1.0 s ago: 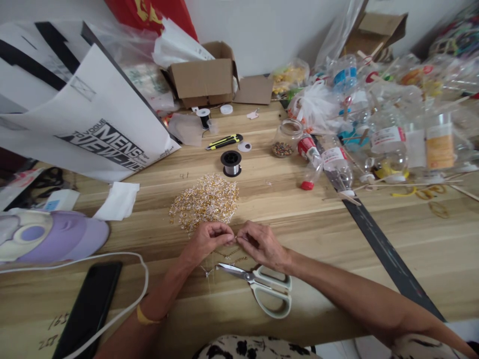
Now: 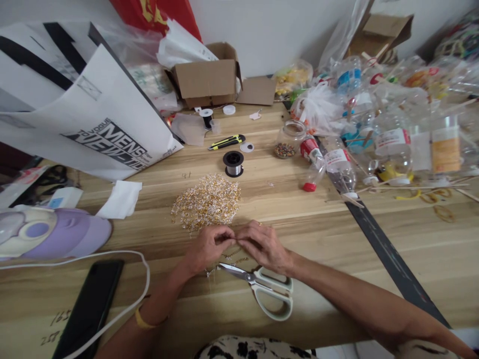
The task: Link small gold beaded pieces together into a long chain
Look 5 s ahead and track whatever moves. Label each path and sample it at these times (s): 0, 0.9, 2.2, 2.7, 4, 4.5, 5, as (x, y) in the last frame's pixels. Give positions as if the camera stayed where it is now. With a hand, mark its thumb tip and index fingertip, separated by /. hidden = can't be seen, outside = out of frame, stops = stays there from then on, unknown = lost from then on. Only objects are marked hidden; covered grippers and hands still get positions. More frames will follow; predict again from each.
left hand: (235, 241)/(236, 244) (229, 239)/(232, 244) (206, 225)/(209, 227) (198, 236)/(200, 239) (207, 223)/(209, 223) (208, 224)/(210, 223) (208, 222)/(213, 220)

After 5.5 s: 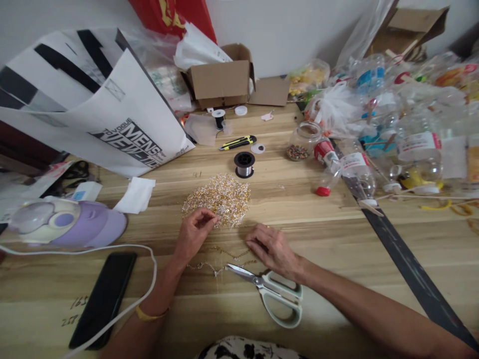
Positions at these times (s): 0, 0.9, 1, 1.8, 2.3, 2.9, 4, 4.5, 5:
gold beaded chain: (228, 255) (227, 255) (228, 255) (231, 255) (230, 256) (234, 257) (245, 260) stops
left hand: (218, 218)/(216, 220) (208, 214)/(207, 206) (215, 218)/(215, 216) (233, 230)/(234, 233) (232, 226)/(234, 229) (236, 226)/(237, 230) (252, 248)/(252, 247) (249, 247)/(246, 249) (248, 248)/(246, 253)
right hand: (249, 242)/(248, 246) (249, 242)/(248, 245) (250, 242)/(248, 246) (250, 242)/(248, 245) (252, 236)/(251, 240) (254, 229)/(254, 232) (260, 220)/(261, 224) (257, 224)/(259, 227) (257, 225)/(258, 229)

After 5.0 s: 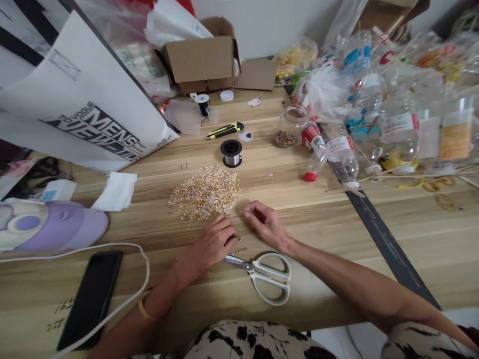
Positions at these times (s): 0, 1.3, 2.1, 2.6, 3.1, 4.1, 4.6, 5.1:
gold beaded chain: (237, 248) (235, 248) (235, 246) (234, 246) (234, 246) (231, 243) (229, 240) (228, 240)
left hand: (238, 237)/(236, 242) (228, 240)/(236, 240) (231, 241)/(233, 239) (229, 243)/(232, 241) (228, 244)/(231, 243) (231, 237)/(229, 234) (228, 230)/(229, 228) (222, 230)/(222, 236)
right hand: (245, 214)/(246, 218) (245, 216)/(246, 220) (245, 222)/(242, 226) (246, 221)/(243, 224) (242, 224)/(234, 225) (240, 227)/(236, 230) (244, 221)/(239, 218) (241, 223)/(239, 219)

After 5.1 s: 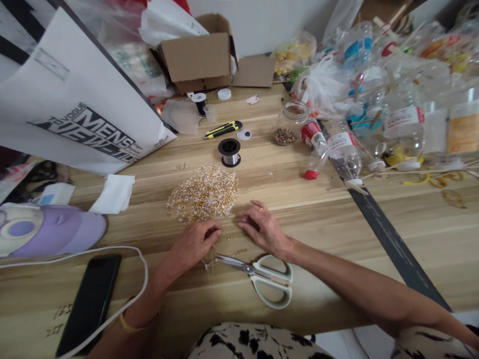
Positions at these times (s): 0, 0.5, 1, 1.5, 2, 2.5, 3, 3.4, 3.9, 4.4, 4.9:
left hand: (220, 232)/(221, 238) (218, 240)/(220, 243) (220, 234)/(217, 235) (218, 229)/(212, 242) (226, 235)/(223, 242) (230, 234)/(227, 241) (233, 235)/(228, 241) (233, 235)/(231, 244) (233, 238)/(235, 241) (233, 240)/(233, 249) (227, 248)/(233, 251)
right hand: (240, 224)/(238, 220) (242, 222)/(239, 223) (243, 220)/(239, 223) (242, 221)/(239, 224) (243, 220)/(240, 221) (241, 227)/(236, 229) (240, 227)/(237, 230) (241, 223)/(239, 226) (243, 221)/(240, 224) stops

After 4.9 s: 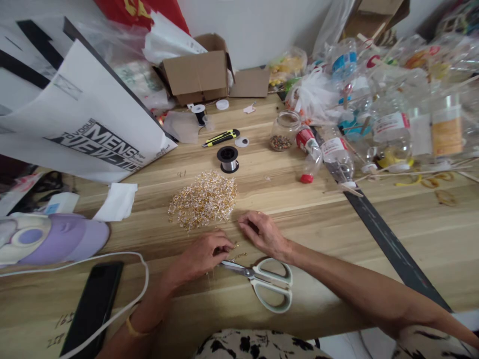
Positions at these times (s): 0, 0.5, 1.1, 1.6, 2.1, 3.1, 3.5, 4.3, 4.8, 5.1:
gold beaded chain: (235, 249) (234, 249) (230, 250) (228, 250) (227, 251) (210, 258) (206, 260) (208, 255) stops
left hand: (227, 252)/(233, 255) (222, 253)/(225, 256) (217, 253)/(220, 255) (217, 250)/(221, 255) (218, 250)/(220, 257) (214, 237)/(214, 244) (212, 231)/(215, 234) (202, 220)/(206, 223) (215, 226)/(215, 229) (216, 227)/(215, 231)
right hand: (242, 225)/(241, 228) (241, 225)/(241, 228) (241, 225)/(241, 228) (240, 228)/(239, 231) (240, 229)/(236, 230) (234, 239)/(231, 240) (227, 239)/(226, 244) (232, 246)/(219, 242) (238, 245)/(221, 239) (234, 237)/(232, 238)

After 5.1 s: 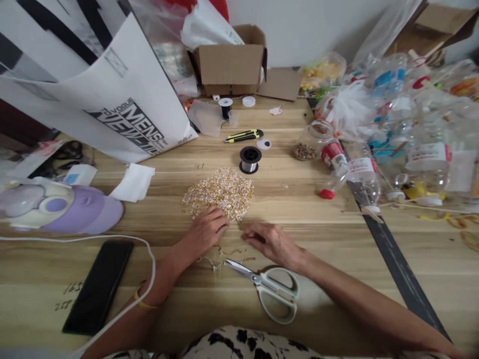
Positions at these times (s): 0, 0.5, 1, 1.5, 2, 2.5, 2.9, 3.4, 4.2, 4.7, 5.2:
left hand: (230, 225)/(228, 229) (227, 225)/(230, 228) (231, 226)/(230, 230) (242, 228)/(239, 231) (244, 229)/(239, 234) stops

